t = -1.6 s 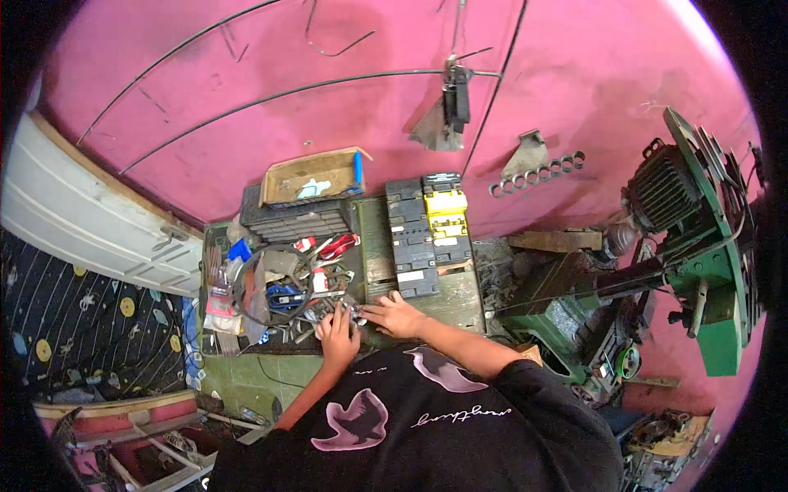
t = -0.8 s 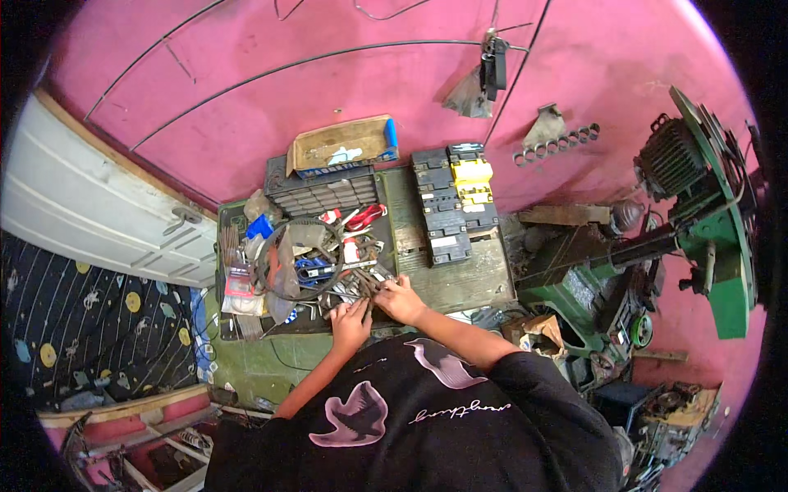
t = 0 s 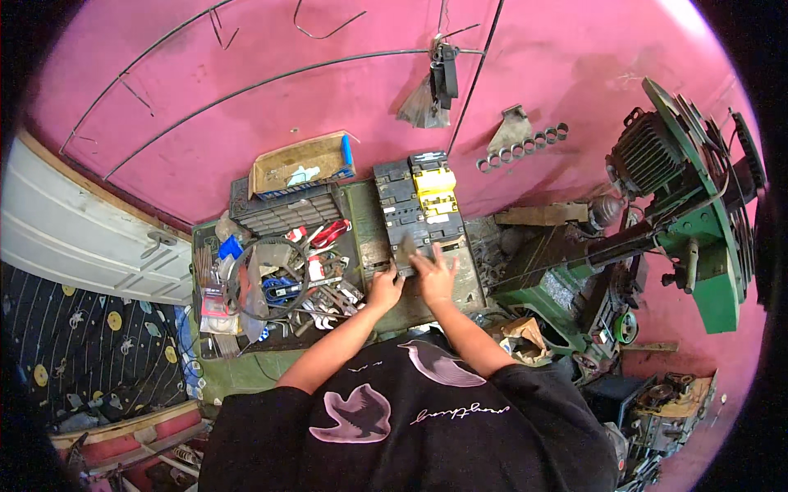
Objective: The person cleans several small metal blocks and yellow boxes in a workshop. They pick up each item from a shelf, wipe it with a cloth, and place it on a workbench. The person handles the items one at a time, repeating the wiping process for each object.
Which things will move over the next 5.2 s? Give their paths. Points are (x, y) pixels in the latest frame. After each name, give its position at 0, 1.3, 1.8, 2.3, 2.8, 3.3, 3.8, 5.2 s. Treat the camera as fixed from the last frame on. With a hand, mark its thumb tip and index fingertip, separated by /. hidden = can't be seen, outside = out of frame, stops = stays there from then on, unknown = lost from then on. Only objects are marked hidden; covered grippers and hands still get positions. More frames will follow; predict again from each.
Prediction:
brown cloth: (408, 250) (407, 213) (403, 206) (382, 199) (371, 208) (360, 176) (380, 176) (412, 181)
left hand: (403, 279)/(395, 262) (399, 277)/(393, 246) stops
right hand: (416, 272)/(410, 258) (415, 220)/(410, 211) (412, 218)/(407, 210) (396, 196)/(392, 191) (377, 207)/(371, 204) (380, 185)/(372, 176) (395, 181)/(389, 175) (430, 195)/(424, 184)

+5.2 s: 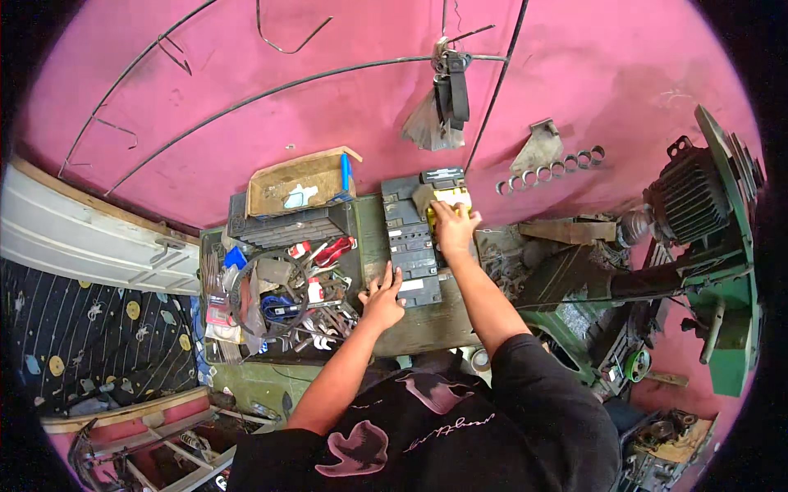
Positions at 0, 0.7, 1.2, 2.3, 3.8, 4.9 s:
brown cloth: (425, 198) (452, 223) (459, 218) (445, 262) (375, 346) (297, 389)
left hand: (403, 305)/(400, 271) (402, 304)/(399, 269) (402, 304)/(399, 270) (401, 301)/(399, 267) (366, 332)/(372, 315) (287, 390)/(295, 380)
right hand: (444, 214)/(438, 202) (460, 230)/(458, 223) (465, 224)/(466, 222) (449, 256)/(452, 253) (373, 343)/(380, 325) (308, 400)/(307, 379)

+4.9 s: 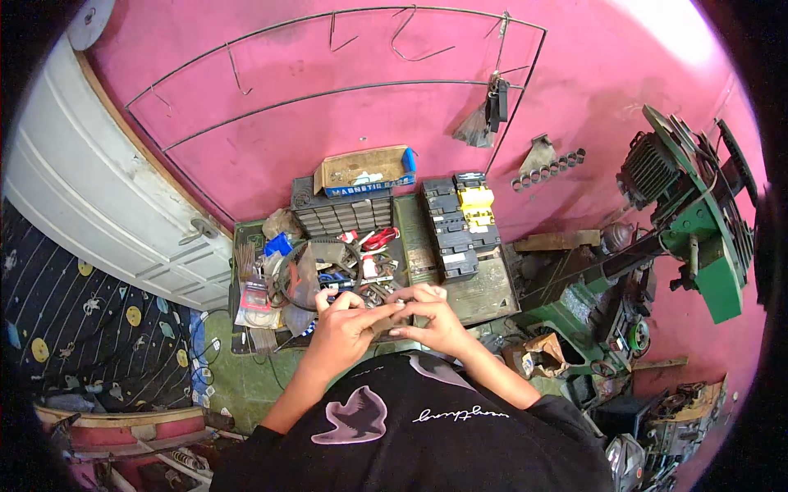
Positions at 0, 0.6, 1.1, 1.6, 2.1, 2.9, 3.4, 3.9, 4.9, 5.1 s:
brown cloth: (388, 322) (395, 344) (410, 334) (435, 310) (460, 289) (455, 289) (459, 267) (448, 260) stops
left hand: (379, 323)/(394, 305) (390, 351)/(388, 338) (410, 342)/(403, 322) (413, 315)/(406, 299) (440, 295)/(437, 289) (438, 296)/(427, 286) (435, 268)/(426, 265) (447, 275)/(437, 259) (420, 262)/(408, 251) (430, 252)/(418, 234)
right hand: (395, 337)/(396, 313) (425, 331)/(401, 332) (417, 320)/(403, 325) (447, 306)/(447, 298) (479, 291)/(480, 279) (476, 285)/(474, 276) (478, 269)/(480, 259) (460, 261)/(465, 260) (461, 267)/(473, 261) (462, 259)/(472, 254)

